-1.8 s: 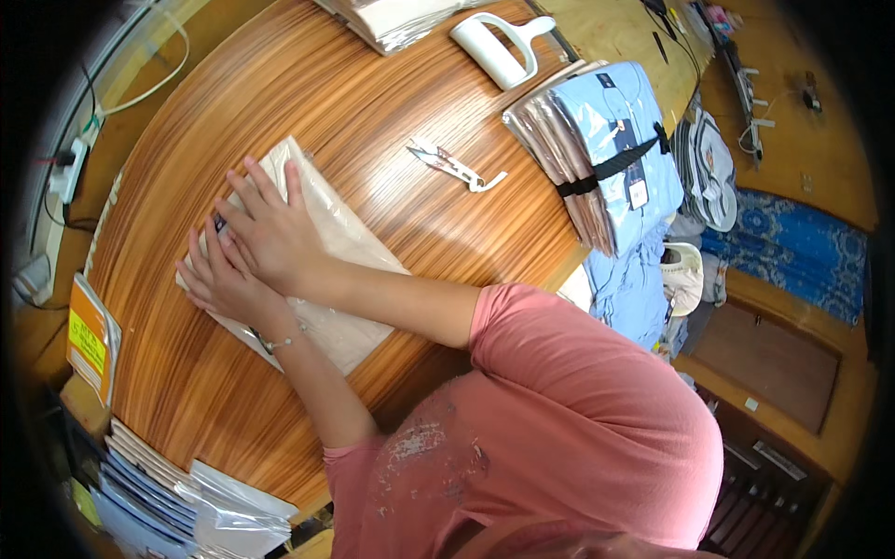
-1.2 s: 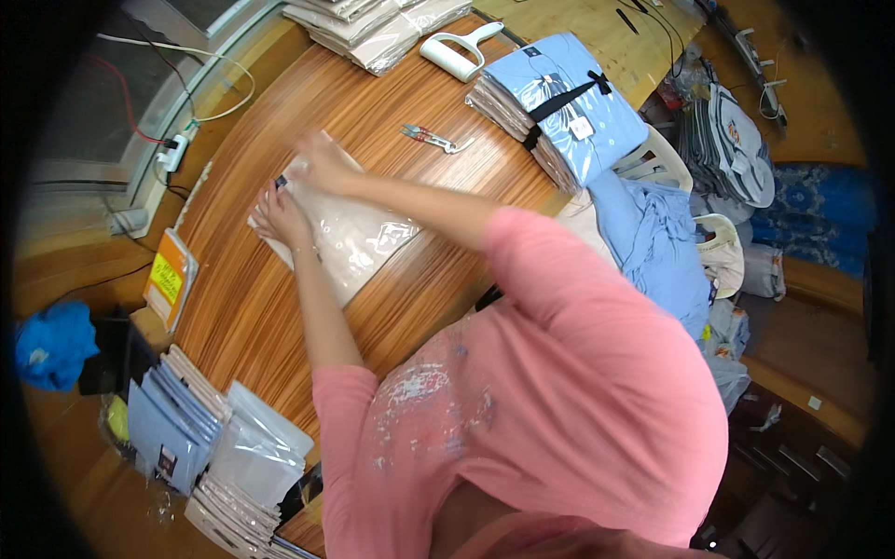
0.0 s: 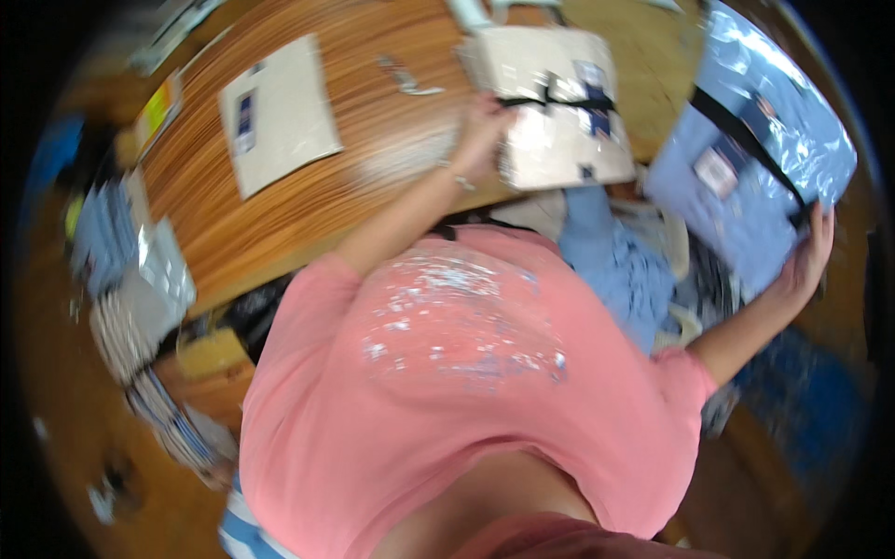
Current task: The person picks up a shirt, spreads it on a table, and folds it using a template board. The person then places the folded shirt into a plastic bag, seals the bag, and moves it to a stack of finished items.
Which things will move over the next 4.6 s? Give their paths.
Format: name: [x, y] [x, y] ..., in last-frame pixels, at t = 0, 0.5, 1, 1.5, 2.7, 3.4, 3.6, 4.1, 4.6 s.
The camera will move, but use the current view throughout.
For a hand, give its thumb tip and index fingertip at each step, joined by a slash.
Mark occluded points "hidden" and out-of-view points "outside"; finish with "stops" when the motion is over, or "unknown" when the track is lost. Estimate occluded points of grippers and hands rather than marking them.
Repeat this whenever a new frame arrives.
cream shirt in clear plastic bag: [280, 115] [280, 115] [305, 101] [331, 88] [339, 142] [323, 155] [326, 150] [328, 170] [304, 198]
bundle of bagged blue shirts with black tie: [752, 151] [583, 104] [589, 99] [607, 100] stops
bundle of bagged cream shirts with black tie: [552, 106] [503, 84] [295, 112] [248, 199] [268, 204] [250, 216] [247, 226] [293, 199] [305, 199]
left hand: [520, 111]/[513, 95] [522, 93]/[530, 88] [217, 143]/[216, 102] [321, 192]/[288, 177] [310, 197]/[300, 183] [284, 222]/[270, 213] [299, 228]/[281, 218] [252, 212]/[252, 211] [279, 205]/[267, 197]
right hand: [816, 201]/[816, 183] [634, 104]/[629, 101] [626, 66]/[663, 52] [359, 64]/[366, 72] [379, 136]/[381, 128] [328, 229]/[290, 217] [316, 222]/[289, 199] [363, 114]/[377, 94] [343, 169]/[328, 143]

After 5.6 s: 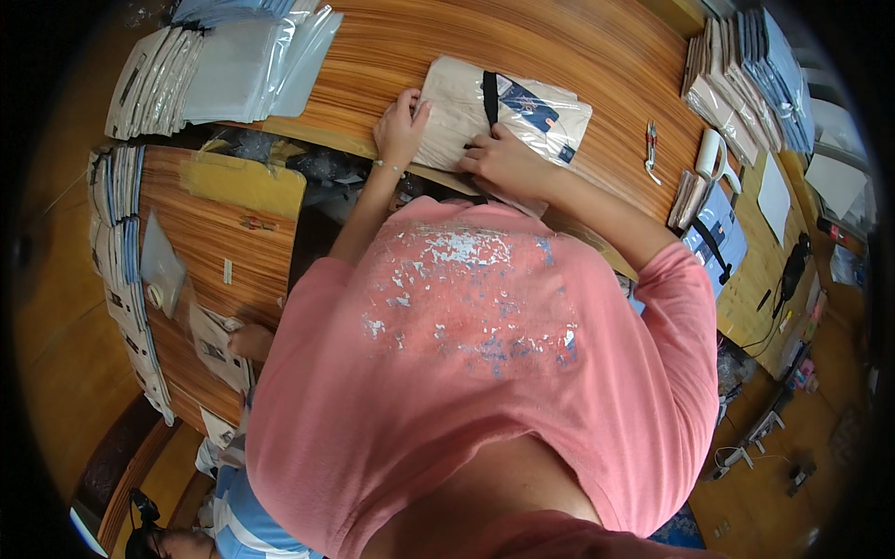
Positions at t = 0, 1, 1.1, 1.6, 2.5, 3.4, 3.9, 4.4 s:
bundle of bagged cream shirts with black tie: [489, 126] [485, 125] [488, 125] [511, 127] [521, 132] [525, 127] [527, 122] [520, 129]
left hand: [428, 104]/[414, 94] [442, 64]/[419, 55] [442, 66]/[420, 57] [474, 86]/[460, 76] [482, 76]/[464, 52] [506, 119]/[520, 93] [500, 103]/[506, 74] [478, 103]/[472, 71]
right hand: [473, 176]/[467, 168] [560, 102]/[582, 89] [562, 113]/[580, 107] [549, 93]/[560, 83] [496, 181]/[491, 177] [510, 122]/[527, 93] [541, 120]/[560, 96] [557, 135]/[583, 119]

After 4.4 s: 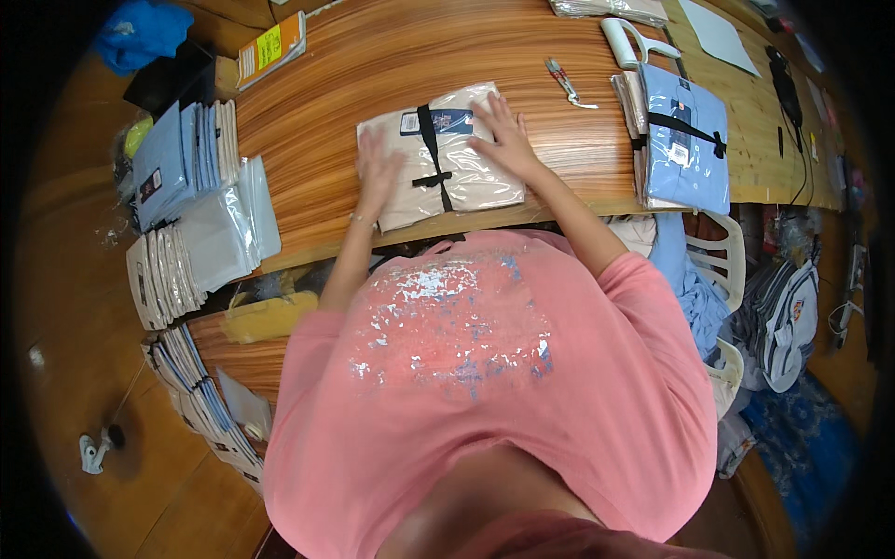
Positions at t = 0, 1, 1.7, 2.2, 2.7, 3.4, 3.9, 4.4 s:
bundle of bagged cream shirts with black tie: [439, 155] [695, 149] [705, 143] stops
light blue long-sleeved shirt: hidden hidden hidden hidden [664, 270] [698, 297] [741, 323] [701, 302]
left hand: [400, 156]/[378, 133] [656, 107]/[629, 63] [589, 113]/[570, 79] [593, 44]/[583, 17] [656, 235]/[672, 240] [722, 296]/[723, 294] [787, 340]/[788, 337] [677, 272]/[689, 277]
right hand: [478, 135]/[490, 104] [700, 204]/[700, 196] [708, 236]/[702, 237] [646, 318]/[643, 312] [628, 308]/[633, 307] [670, 311]/[680, 315] [726, 360]/[734, 358] [657, 343]/[669, 338]

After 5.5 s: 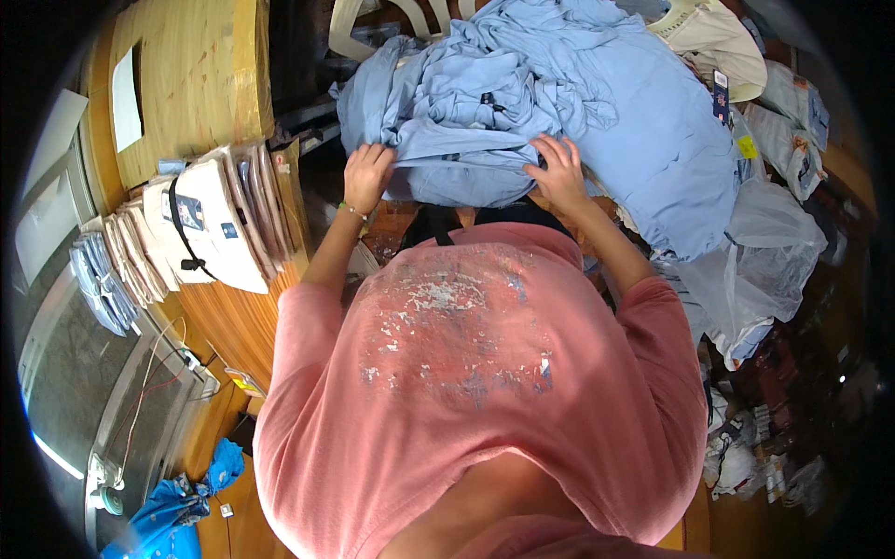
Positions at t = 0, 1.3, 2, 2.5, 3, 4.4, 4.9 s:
light blue long-sleeved shirt: [461, 126] [421, 270] [501, 280] [467, 242] [456, 127] [342, 357] [412, 242]
left hand: [389, 167]/[393, 155] [400, 219]/[461, 178] [205, 253]/[173, 172] [260, 247]/[278, 203] [416, 168]/[409, 146] [160, 331]/[134, 307] [375, 233]/[367, 215]
right hand: [537, 172]/[530, 168] [452, 325]/[415, 267] [718, 290]/[730, 270] unknown

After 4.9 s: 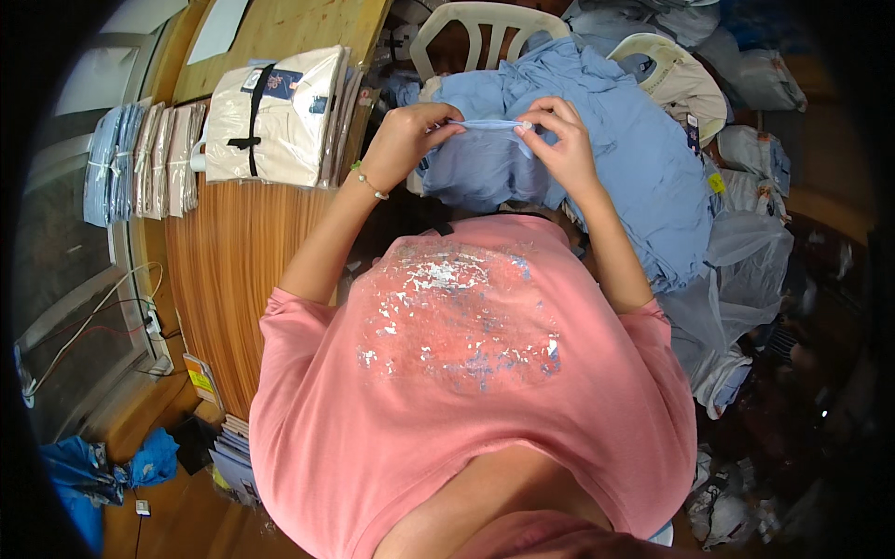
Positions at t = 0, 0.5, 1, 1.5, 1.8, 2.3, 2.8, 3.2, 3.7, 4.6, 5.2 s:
light blue long-sleeved shirt: [487, 151] [486, 159] [490, 161] [496, 152] [484, 152] [497, 132] [500, 153] [514, 162] [832, 121] [397, 201] [224, 383]
left hand: [460, 133]/[457, 119] [464, 150]/[463, 140] [467, 152]/[467, 143] [482, 172]/[487, 151] [438, 192]/[422, 173] [350, 143]/[357, 140] [410, 184]/[400, 181] [398, 144]/[393, 137] unknown
right hand: [519, 129]/[523, 120] [518, 156]/[522, 147] [522, 159]/[525, 153] [514, 147]/[511, 136] [492, 122]/[485, 108] [622, 104]/[626, 97] [572, 140]/[554, 118] [643, 139]/[635, 128] unknown

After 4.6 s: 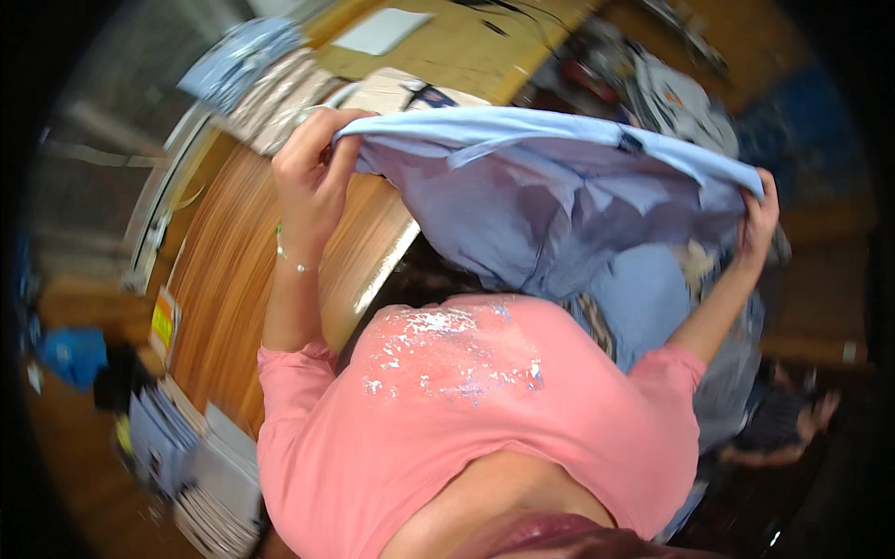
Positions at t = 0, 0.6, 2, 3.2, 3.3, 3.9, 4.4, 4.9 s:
light blue long-sleeved shirt: [559, 189] [310, 253] [251, 304] [274, 318] [274, 316] [263, 312] [269, 308] [276, 313]
left hand: [355, 133]/[364, 127] [98, 308]/[92, 296] [281, 420]/[263, 430] [198, 377]/[197, 379] [195, 373]/[195, 376] [220, 367]/[207, 365] [194, 333]/[189, 330] [207, 349]/[193, 352]
right hand: [744, 184]/[747, 172] [539, 12]/[511, 4] [346, 245]/[332, 219] [258, 214]/[251, 204] [258, 211]/[252, 199] [289, 201]/[278, 185] [307, 211]/[294, 190] [326, 208]/[315, 188]

